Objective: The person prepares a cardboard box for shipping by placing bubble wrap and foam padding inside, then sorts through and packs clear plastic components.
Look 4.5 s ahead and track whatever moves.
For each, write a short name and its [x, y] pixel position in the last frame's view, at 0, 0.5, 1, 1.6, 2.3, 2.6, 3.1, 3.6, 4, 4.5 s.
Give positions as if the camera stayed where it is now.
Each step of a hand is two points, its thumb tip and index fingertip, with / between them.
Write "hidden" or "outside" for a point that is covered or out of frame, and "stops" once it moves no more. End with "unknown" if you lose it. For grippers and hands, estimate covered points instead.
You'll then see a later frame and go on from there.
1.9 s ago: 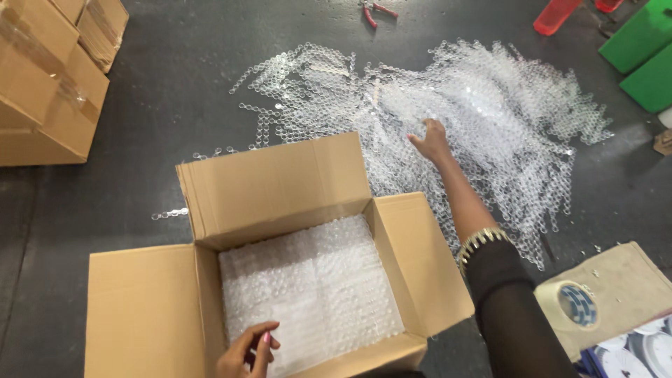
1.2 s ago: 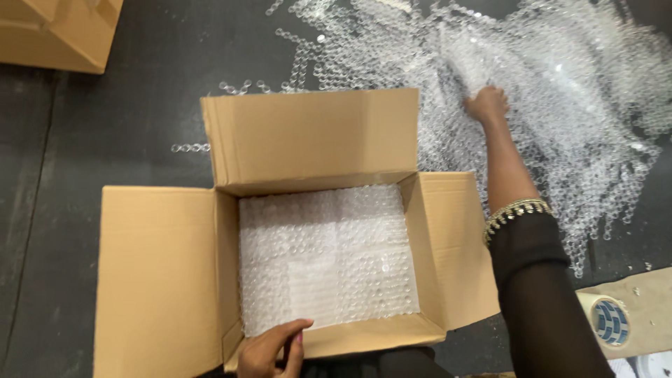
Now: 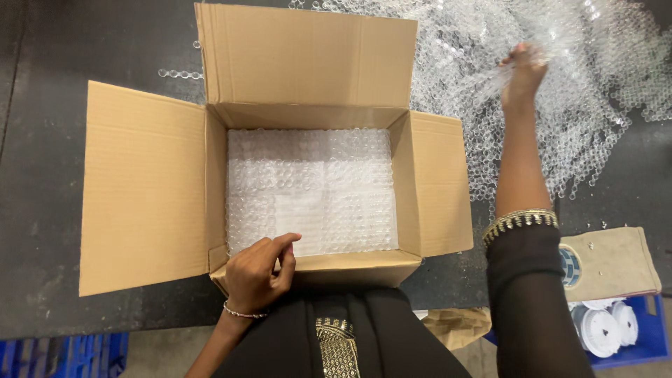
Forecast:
bunch of clear plastic ring strips: [522, 61] [515, 58] [494, 59] [501, 67] [295, 294] [280, 307] [287, 305] [298, 298] [298, 302] [292, 306]
left hand: [289, 247]/[296, 236] [290, 248]/[299, 238] [289, 248]/[296, 237] [266, 243]/[274, 231] [218, 210]/[259, 182] [276, 225]/[311, 244] [282, 217]/[325, 226] [297, 229]/[334, 246] [307, 260]/[341, 272] [301, 279]/[339, 269]
right hand: [516, 43]/[518, 45] [503, 47]/[514, 42] [480, 51]/[484, 48] [531, 26]/[522, 29] [272, 268]/[266, 271] [260, 300]/[257, 302] [272, 316]/[269, 308] [281, 311]/[275, 303] [281, 314]/[271, 309] [276, 321]/[270, 312]

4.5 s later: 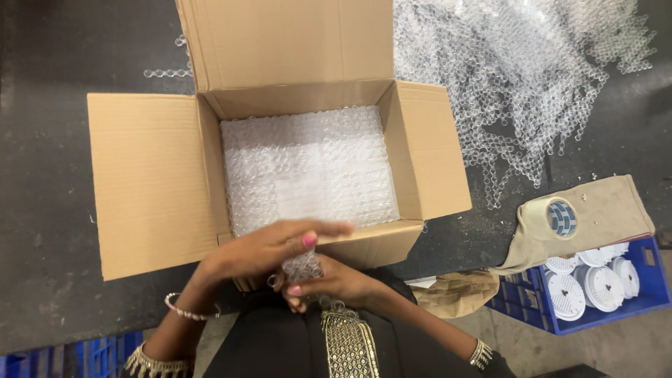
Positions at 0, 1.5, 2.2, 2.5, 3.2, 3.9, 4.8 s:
bunch of clear plastic ring strips: [303, 272] [266, 197] [247, 190] [270, 184] [266, 172] [322, 250] [324, 262]
left hand: [311, 237]/[345, 232] [239, 151]/[245, 168] [208, 148]/[224, 162] [237, 149]/[273, 144] [233, 140]/[250, 149] [340, 224]/[341, 242] [346, 251]/[349, 259]
right hand: [289, 290]/[281, 284] [305, 218]/[292, 223] [347, 192]/[336, 181] [316, 178]/[307, 167] [336, 168]/[317, 157] [358, 158]/[326, 135] [342, 203]/[304, 179]

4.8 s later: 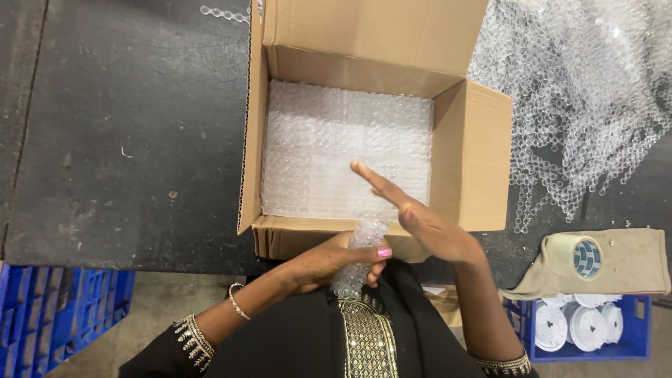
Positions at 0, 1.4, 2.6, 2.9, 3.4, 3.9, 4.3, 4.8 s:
bunch of clear plastic ring strips: [359, 257] [308, 178] [258, 142] [257, 142] [256, 142] [267, 146] [317, 158] [312, 163]
clear plastic ring strip: hidden [337, 149] [316, 175] [317, 174] [320, 176] hidden hidden hidden
left hand: [386, 253]/[383, 259] [319, 157]/[331, 159] [268, 126]/[284, 121] [267, 125]/[283, 121] [267, 125]/[282, 121] [283, 132]/[297, 129] [332, 152]/[346, 158] [325, 145]/[340, 154]
right hand: [412, 212]/[362, 169] [330, 144]/[327, 142] [318, 174]/[312, 158] [316, 174]/[316, 160] [320, 171]/[318, 159] [326, 141]/[321, 130] [329, 142]/[324, 138] [341, 140]/[335, 136]

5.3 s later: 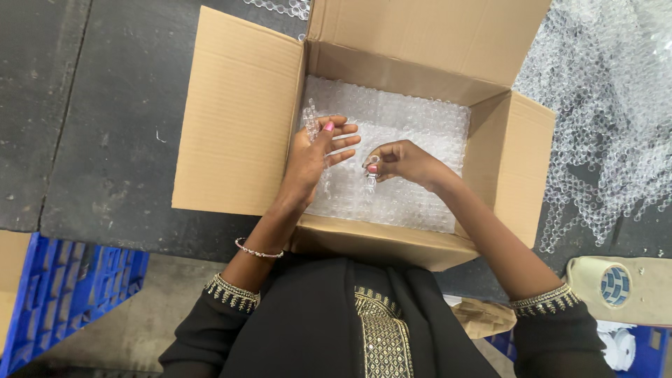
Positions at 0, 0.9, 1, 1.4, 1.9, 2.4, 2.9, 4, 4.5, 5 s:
bunch of clear plastic ring strips: [317, 139] [315, 138] [315, 138] [314, 139] [312, 139] [312, 138] [309, 136] [339, 144] [348, 150] [331, 149]
left hand: [330, 122]/[343, 123] [330, 124]/[342, 122] [330, 123]/[342, 122] [329, 125]/[342, 123] [327, 125]/[341, 124] [327, 126]/[339, 125] [323, 124]/[336, 121] [353, 132]/[375, 118] [356, 127]/[371, 113] [336, 121]/[348, 115]
right hand: [370, 169]/[366, 169] [370, 178]/[371, 165] [368, 182]/[370, 164] [377, 179]/[376, 162] [385, 173]/[385, 168] [370, 170]/[363, 162] [362, 171]/[350, 163] [350, 160]/[345, 147] [353, 153]/[349, 141] [404, 218]/[415, 184]

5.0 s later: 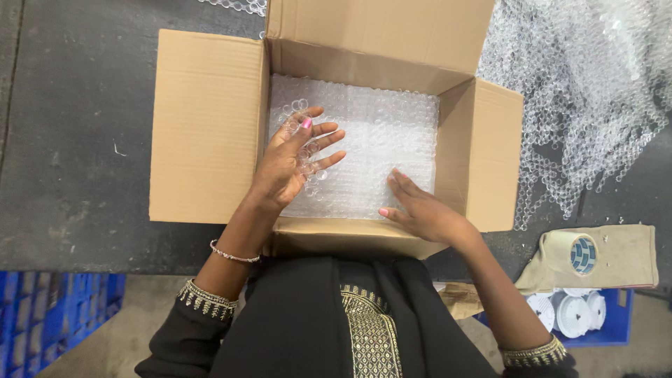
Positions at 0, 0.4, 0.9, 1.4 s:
bunch of clear plastic ring strips: [304, 149] [304, 148] [303, 149] [329, 159]
left hand: [307, 120]/[320, 113] [308, 120]/[319, 114] [307, 120]/[319, 113] [344, 148]/[352, 127]
right hand: [385, 213]/[394, 178] [381, 217]/[392, 181] [377, 209]/[397, 177] [349, 139]/[347, 134]

